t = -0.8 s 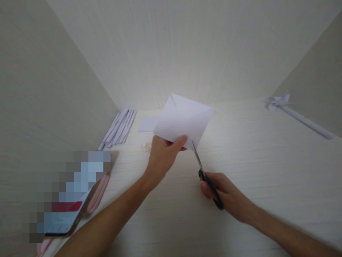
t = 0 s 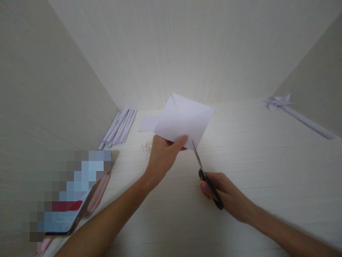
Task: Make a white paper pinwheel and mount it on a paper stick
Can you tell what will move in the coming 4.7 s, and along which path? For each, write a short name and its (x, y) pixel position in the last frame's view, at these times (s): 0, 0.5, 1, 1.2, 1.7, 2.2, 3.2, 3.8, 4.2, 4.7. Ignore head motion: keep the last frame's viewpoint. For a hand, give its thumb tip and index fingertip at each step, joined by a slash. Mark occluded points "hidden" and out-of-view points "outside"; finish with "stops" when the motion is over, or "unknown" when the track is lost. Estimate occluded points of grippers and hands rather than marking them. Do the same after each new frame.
left hand: (191, 136)/(187, 134) (190, 135)/(187, 131) (190, 135)/(187, 133) (190, 135)/(186, 129) (190, 134)/(185, 126) (190, 135)/(185, 126) (190, 135)/(186, 126) (191, 135)/(188, 131) (190, 134)/(186, 126) (191, 135)/(187, 126)

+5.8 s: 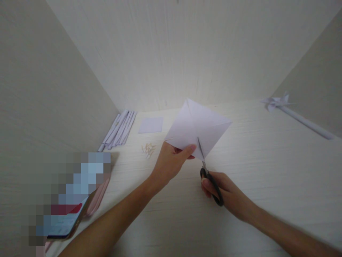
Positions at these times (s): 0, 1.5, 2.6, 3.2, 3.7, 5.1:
creased white paper square: (196, 130) (195, 131) (196, 131) (189, 126) (176, 126) (180, 153)
black-handled scissors: (206, 170) (205, 169) (205, 168) (204, 169) (220, 163) (214, 160)
left hand: (198, 145)/(195, 144) (198, 145)/(195, 142) (198, 146)/(196, 144) (194, 140)/(191, 135) (185, 136)/(183, 135) (193, 161)/(190, 163)
right hand: (199, 179)/(210, 195) (197, 179)/(209, 192) (198, 177)/(210, 192) (196, 179)/(208, 192) (202, 172)/(206, 179) (195, 170)/(200, 171)

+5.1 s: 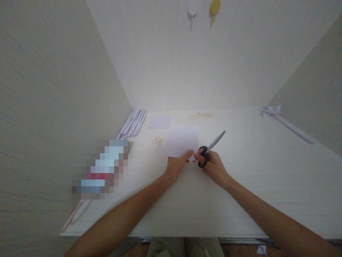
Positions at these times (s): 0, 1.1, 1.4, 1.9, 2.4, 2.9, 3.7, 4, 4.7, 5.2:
left hand: (192, 149)/(190, 151) (186, 146)/(185, 149) (185, 146)/(185, 149) (184, 147)/(184, 153) (189, 148)/(188, 157) (191, 152)/(190, 163) (187, 148)/(188, 158) (187, 148)/(187, 158) (189, 150)/(191, 160) (191, 151)/(191, 164)

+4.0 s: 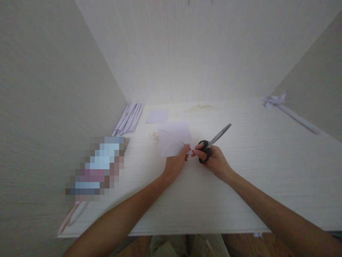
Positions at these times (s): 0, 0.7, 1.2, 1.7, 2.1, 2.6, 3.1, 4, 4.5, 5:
creased white paper square: (175, 138) (177, 139) (179, 140) (179, 141) (179, 139) (164, 132) stops
black-handled scissors: (210, 144) (211, 141) (210, 141) (210, 141) (211, 141) (207, 146) (195, 154) stops
left hand: (187, 144)/(188, 154) (190, 146)/(191, 156) (191, 147)/(191, 160) (191, 147)/(193, 157) (190, 145)/(191, 154) (177, 135)/(176, 137) stops
right hand: (193, 152)/(194, 153) (195, 147)/(196, 150) (195, 147)/(197, 153) (195, 147)/(198, 153) (195, 147)/(198, 153) (198, 159)/(200, 161) (192, 162)/(201, 170) stops

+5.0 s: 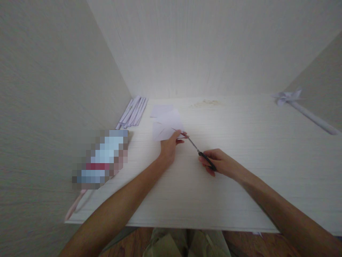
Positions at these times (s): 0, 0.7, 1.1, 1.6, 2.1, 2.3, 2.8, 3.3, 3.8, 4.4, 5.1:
creased white paper square: (168, 126) (165, 124) (175, 125) (192, 132) (195, 126) (196, 130) (189, 128) (188, 127) (191, 131) (192, 130) (192, 129)
black-handled scissors: (199, 151) (199, 151) (213, 136) (216, 136) (233, 131) (237, 130) (229, 131) (217, 137) (218, 137) (219, 137) (221, 136)
left hand: (181, 130)/(182, 131) (179, 129)/(180, 129) (187, 133)/(185, 134) (196, 140)/(192, 149) (191, 136)/(190, 137) (198, 144)/(197, 142) (196, 140)/(191, 138) (195, 137)/(190, 137) (196, 139)/(191, 141) (198, 140)/(192, 141) (199, 141)/(197, 142)
right hand: (196, 159)/(207, 167) (197, 159)/(207, 167) (201, 147)/(205, 150) (199, 149)/(207, 149) (212, 137)/(218, 139) (215, 135)/(223, 138) (209, 138)/(215, 140) (198, 151)/(205, 148) (199, 149)/(205, 147) (199, 146)/(206, 146) (202, 144)/(208, 145)

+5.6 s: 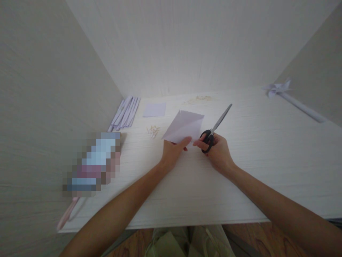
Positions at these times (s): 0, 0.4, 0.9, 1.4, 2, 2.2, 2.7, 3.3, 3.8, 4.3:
creased white paper square: (184, 128) (160, 120) (160, 120) (161, 120) (161, 121) (161, 122) (160, 123) (169, 123) (188, 130) (189, 128)
black-handled scissors: (213, 131) (196, 144) (192, 150) (192, 150) (191, 150) (191, 150) (191, 150) (202, 135) (212, 130) (223, 125)
left hand: (190, 136)/(187, 138) (171, 125)/(171, 126) (172, 125)/(171, 126) (172, 126)/(172, 126) (172, 126)/(170, 126) (172, 126)/(171, 126) (171, 126)/(170, 126) (179, 129)/(176, 127) (192, 137)/(189, 136) (185, 134)/(185, 135)
right hand: (194, 142)/(201, 141) (191, 149)/(199, 163) (187, 156)/(202, 169) (187, 156)/(200, 168) (186, 157)/(200, 168) (186, 157)/(200, 168) (186, 157)/(199, 167) (193, 142)/(195, 149) (197, 139)/(201, 140) (205, 133)/(209, 134)

